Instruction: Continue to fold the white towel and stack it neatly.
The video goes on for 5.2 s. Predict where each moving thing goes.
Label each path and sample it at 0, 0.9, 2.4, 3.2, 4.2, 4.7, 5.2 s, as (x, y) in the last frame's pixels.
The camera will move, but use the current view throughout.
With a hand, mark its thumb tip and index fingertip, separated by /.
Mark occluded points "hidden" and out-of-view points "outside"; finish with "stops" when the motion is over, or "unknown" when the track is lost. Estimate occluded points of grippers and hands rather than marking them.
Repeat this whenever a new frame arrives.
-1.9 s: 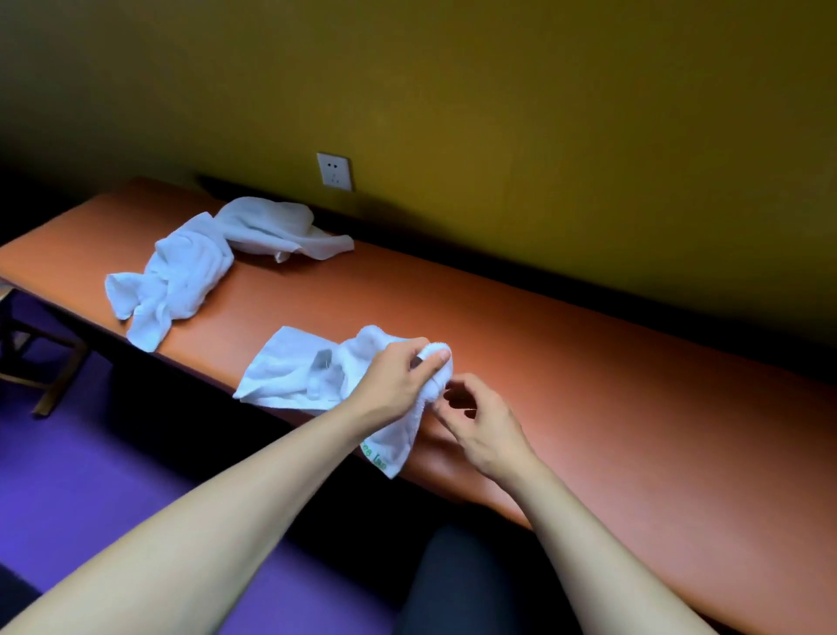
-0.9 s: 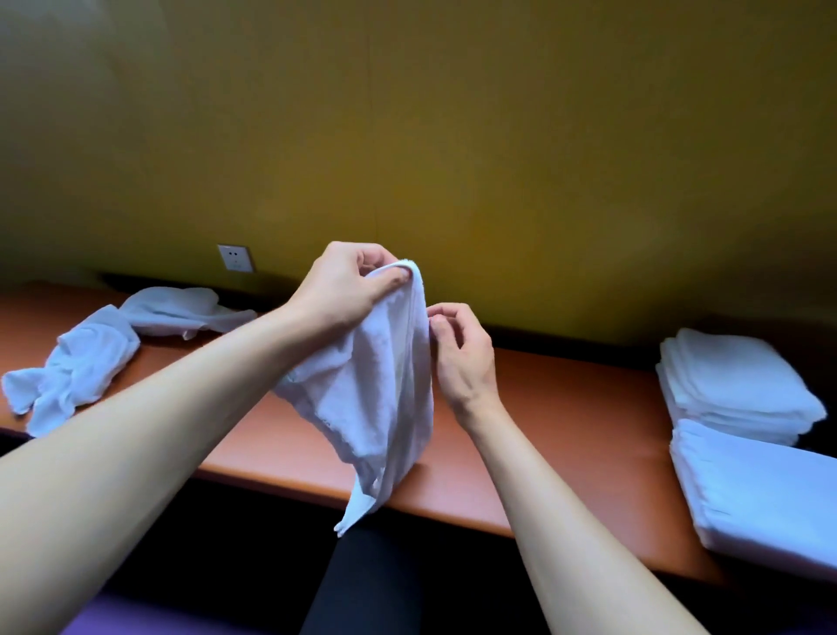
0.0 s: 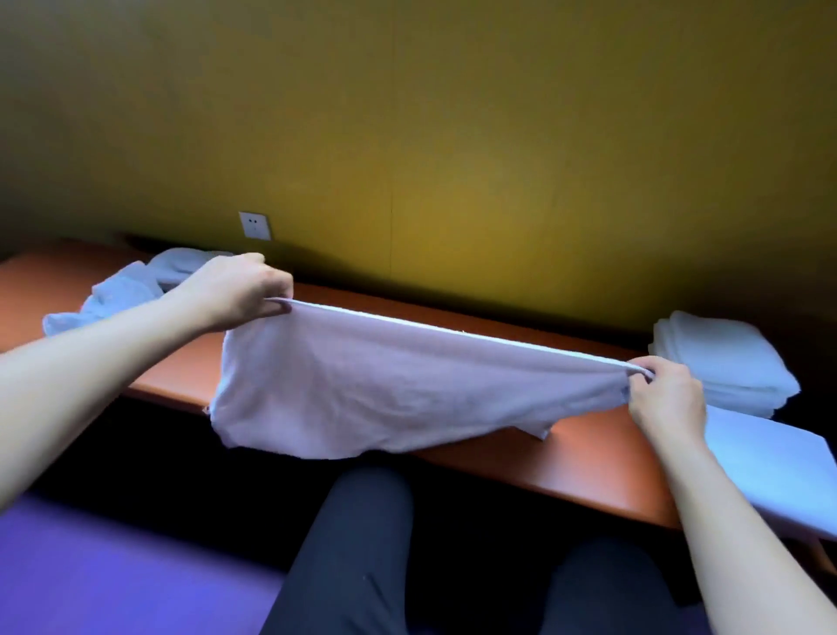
white towel with green lettering: (399, 380) (433, 396) (435, 384) (452, 385) (375, 380) (391, 379) (393, 376)
left hand: (289, 307)/(280, 301) (318, 311)/(315, 309) (570, 474)/(563, 453) (540, 404)/(532, 420) (304, 383)/(306, 402) (312, 410)/(296, 399) (311, 411)/(301, 412)
right hand: (642, 382)/(625, 371) (597, 356)/(592, 367) (586, 362)/(584, 370) (588, 332)/(584, 333) (367, 297)/(369, 292) (456, 444)/(450, 423) (444, 456)/(442, 450)

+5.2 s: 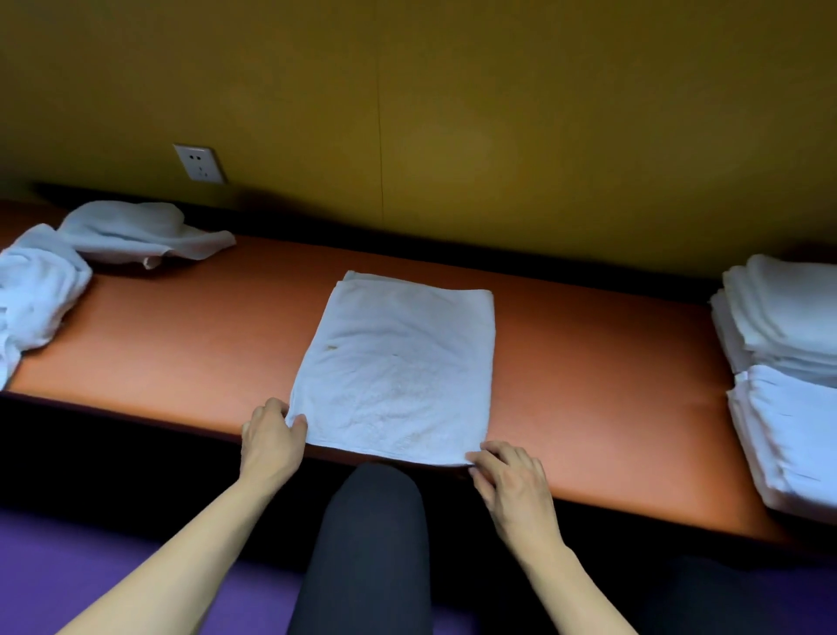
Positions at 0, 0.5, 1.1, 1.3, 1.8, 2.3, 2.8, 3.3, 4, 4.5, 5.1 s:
white towel with green lettering: (402, 367) (425, 411) (427, 395) (434, 386) (431, 382) (427, 382) (387, 372) (372, 375) (480, 383) (705, 440) outside
left hand: (299, 419)/(287, 419) (326, 476)/(320, 456) (330, 380)/(326, 397) (344, 340)/(338, 360) (359, 370)/(350, 350) (365, 403)/(366, 378) (351, 398)/(356, 370) (328, 372)/(328, 380) (443, 392)/(432, 362) (655, 435)/(653, 395) outside
right hand: (476, 471)/(471, 459) (545, 486)/(538, 489) (546, 401)/(546, 401) (540, 365)/(536, 369) (524, 375)/(528, 378) (503, 398)/(510, 414) (410, 346)/(416, 360) (412, 362)/(410, 356) (515, 381)/(514, 380) (772, 416)/(755, 414) outside

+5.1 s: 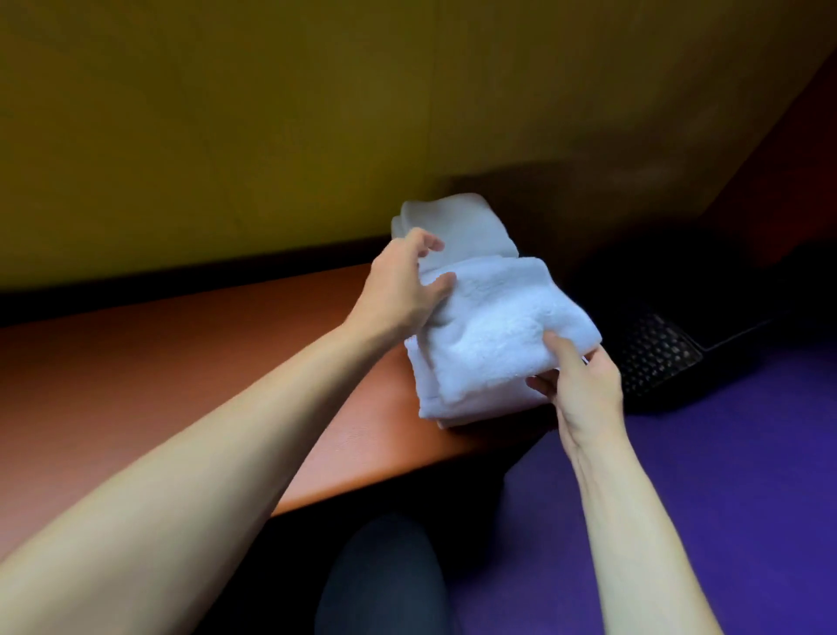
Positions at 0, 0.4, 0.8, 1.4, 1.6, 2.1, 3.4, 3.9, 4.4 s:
white towel with green lettering: (497, 325) (496, 348) (497, 345) (521, 321) stops
left hand: (451, 279)/(441, 253) (497, 395)/(487, 348) (473, 392)/(468, 353) (227, 472)/(233, 432) (93, 522)/(104, 475) outside outside outside outside
right hand: (545, 332)/(550, 329) (519, 374)/(531, 347) (509, 379)/(514, 349) (292, 451)/(295, 397) (187, 484)/(188, 425) outside outside outside outside

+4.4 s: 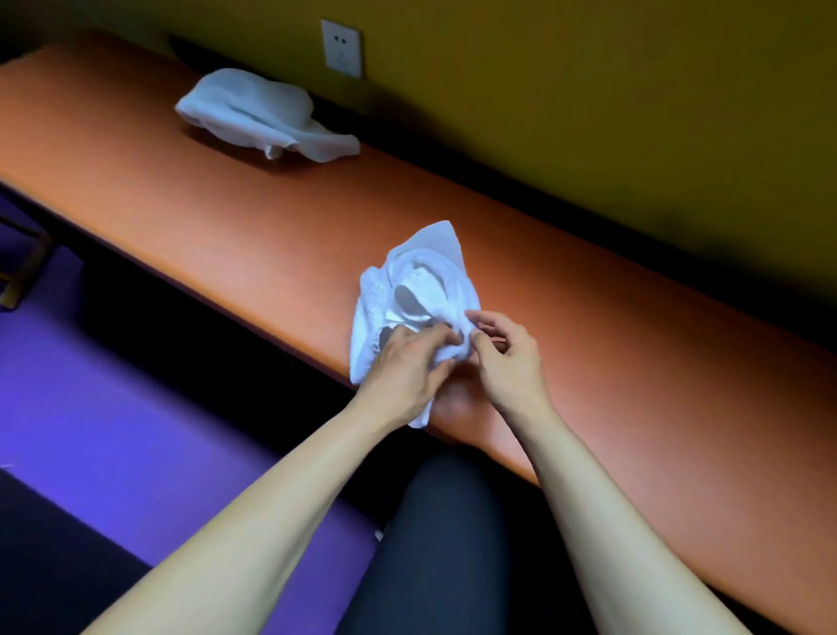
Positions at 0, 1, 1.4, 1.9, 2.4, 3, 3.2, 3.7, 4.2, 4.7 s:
white towel with torn hole: (416, 301) (581, 336) outside outside outside outside (727, 513) (650, 379) (645, 379) (691, 401)
left hand: (454, 359)/(460, 339) (488, 243)/(488, 249) (517, 81)/(549, 85) outside outside (291, 125)/(298, 124) (338, 171)/(339, 170) (426, 189)/(417, 186) (505, 290)/(492, 265) (761, 577)/(775, 523)
right hand: (474, 335)/(464, 315) (614, 286)/(614, 276) outside/(827, 331) outside outside outside outside outside (770, 393)/(785, 374) (794, 411)/(807, 391)

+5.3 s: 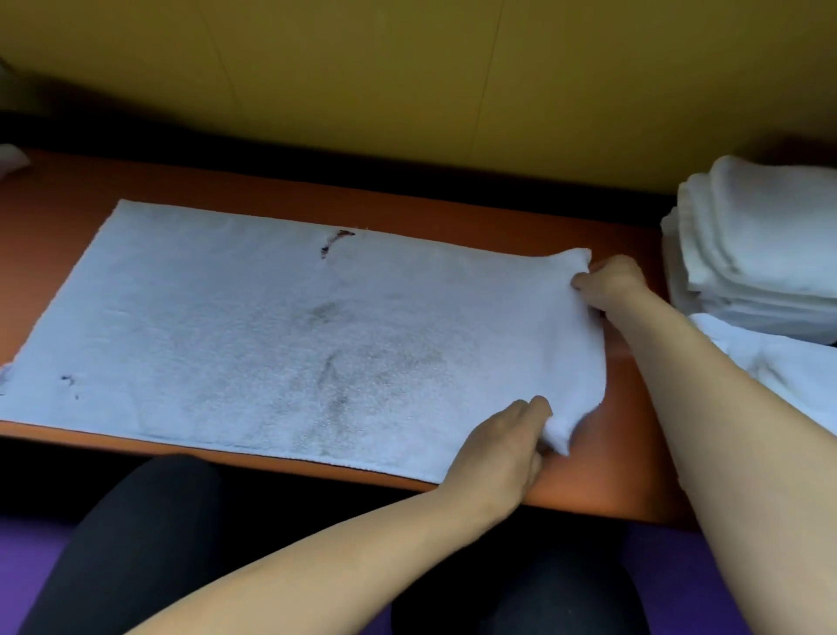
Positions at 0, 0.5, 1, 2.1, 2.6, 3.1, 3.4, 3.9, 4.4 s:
white towel with torn hole: (320, 343) (305, 354) (195, 346) (191, 341) (176, 378) (183, 427) (191, 402) (236, 353) (245, 359)
left hand: (525, 451)/(542, 437) (489, 402)/(472, 429) (110, 357)/(120, 405) (34, 402)/(19, 418) outside (5, 543)/(8, 487) (8, 453)/outside (68, 306)/(72, 345) (152, 412)/(157, 368)
right hand: (577, 276)/(589, 279) (560, 213)/(573, 215) (263, 153)/(264, 149) (308, 428)/(338, 441) (349, 446)/(362, 422) (369, 495)/(392, 459) (392, 394)/(394, 389) (380, 264)/(379, 279) (385, 352)/(408, 363)

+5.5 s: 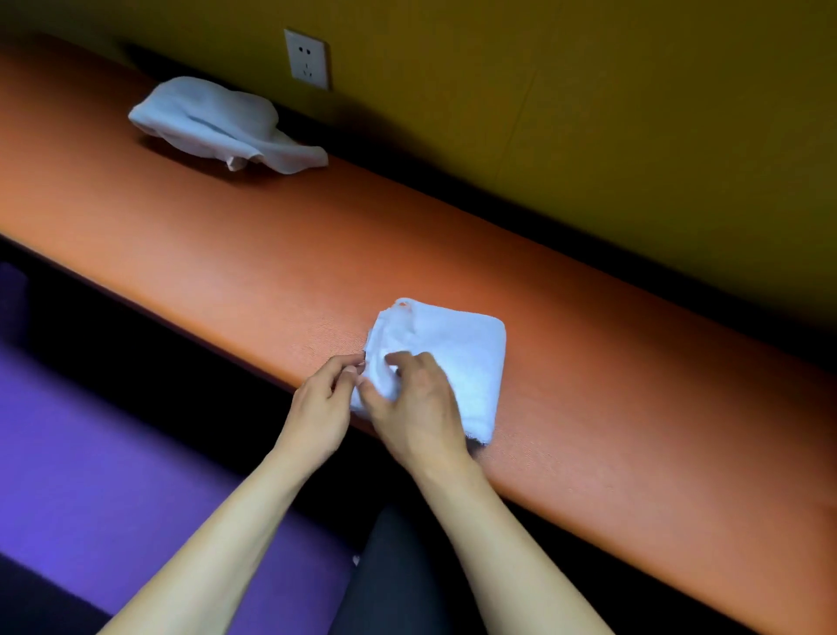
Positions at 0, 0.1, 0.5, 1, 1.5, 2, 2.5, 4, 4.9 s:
white towel with torn hole: (438, 367) (435, 368) (445, 376) (553, 427) outside outside outside outside hidden
left hand: (349, 371)/(367, 362) (347, 367)/(365, 360) (410, 374)/(374, 360) (473, 412)/(458, 370) (738, 496)/(719, 435) outside outside (658, 440)/(632, 388) (283, 258)/(284, 230)
right hand: (369, 375)/(387, 373) (368, 385)/(375, 384) (497, 395)/(500, 395) (560, 424)/(547, 427) outside outside outside (746, 463)/(757, 404) (355, 273)/(365, 223)

